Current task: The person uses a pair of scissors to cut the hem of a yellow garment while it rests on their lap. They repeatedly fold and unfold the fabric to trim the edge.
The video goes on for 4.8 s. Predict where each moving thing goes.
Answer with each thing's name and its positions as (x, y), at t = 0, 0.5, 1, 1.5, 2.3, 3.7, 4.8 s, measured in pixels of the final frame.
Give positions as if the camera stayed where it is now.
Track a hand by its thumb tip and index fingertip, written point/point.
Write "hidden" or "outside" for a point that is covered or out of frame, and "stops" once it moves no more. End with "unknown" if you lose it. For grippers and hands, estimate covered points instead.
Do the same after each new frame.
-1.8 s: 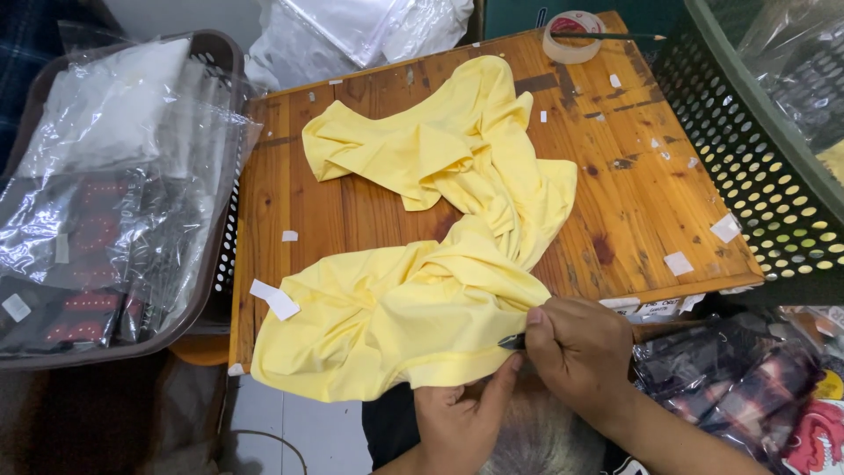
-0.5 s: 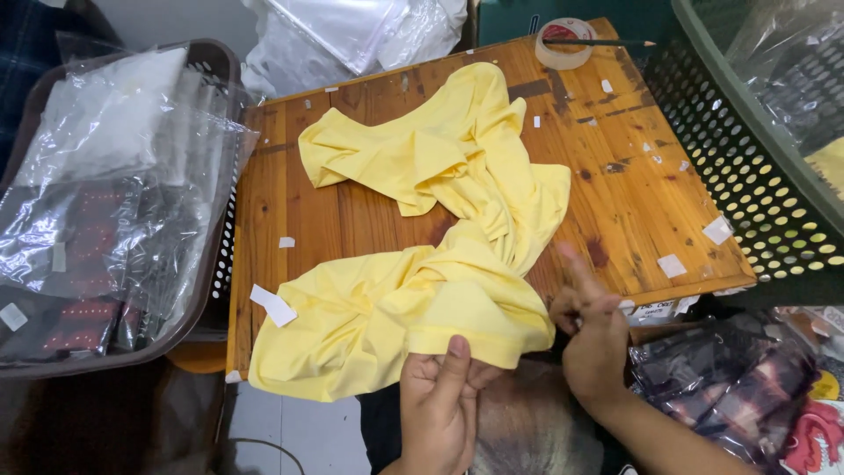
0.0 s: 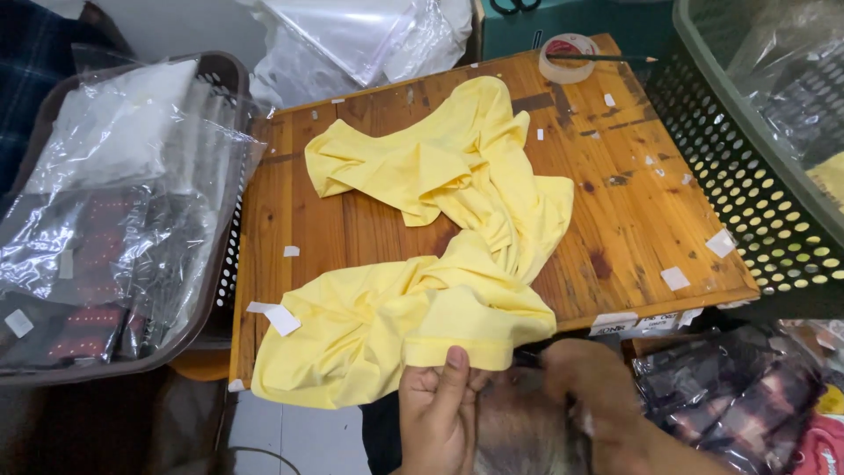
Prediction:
yellow garment: (470, 256) (457, 260) (452, 259) (460, 258) stops
small black scissors (thread snips): (530, 356) (552, 342) (572, 330) (632, 327) (549, 374) stops
left hand: (456, 352)/(447, 304) (438, 362)/(440, 317) (456, 363)/(460, 318) (460, 353)/(483, 324) (535, 380)/(520, 354) (528, 385)/(519, 368) (529, 386)/(519, 374)
right hand: (586, 408)/(539, 340) (601, 365)/(531, 291) (512, 336)/(552, 351) (552, 331)/(603, 351) (571, 348)/(585, 376) (562, 341)/(584, 377) (564, 340)/(587, 377)

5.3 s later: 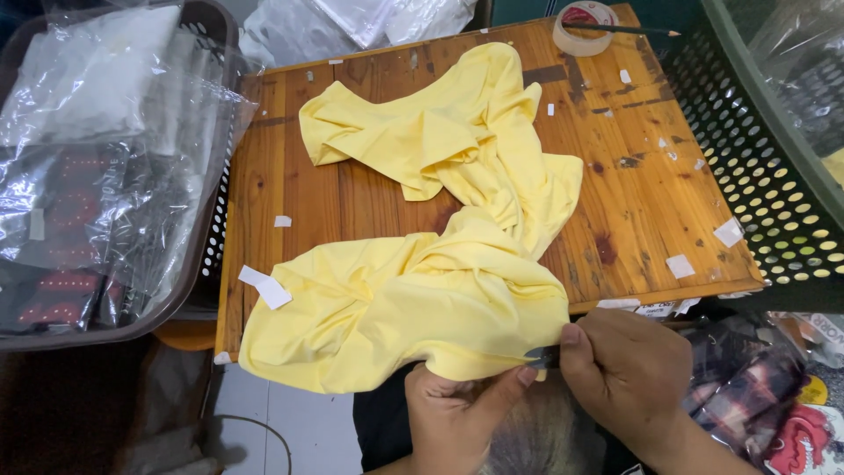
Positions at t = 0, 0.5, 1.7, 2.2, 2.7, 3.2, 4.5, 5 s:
right hand: (575, 324)/(595, 364) (571, 324)/(591, 363) (567, 326)/(583, 363) (563, 328)/(562, 350) (566, 329)/(570, 357) (569, 328)/(580, 362) stops

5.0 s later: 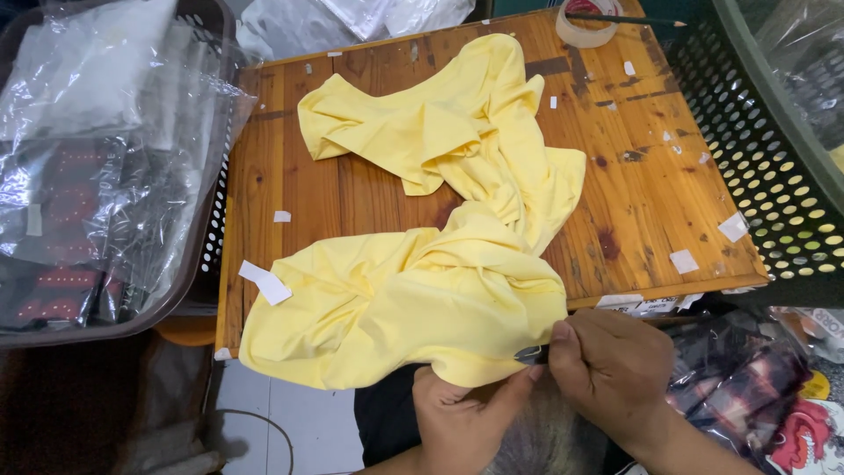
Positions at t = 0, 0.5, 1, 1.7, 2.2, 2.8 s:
left hand: (534, 365)/(519, 353) (506, 367)/(519, 357) (474, 343)/(505, 344) (528, 361)/(526, 354) stops
right hand: (564, 322)/(578, 360) (575, 319)/(591, 361) (674, 333)/(620, 358) (576, 320)/(585, 361) stops

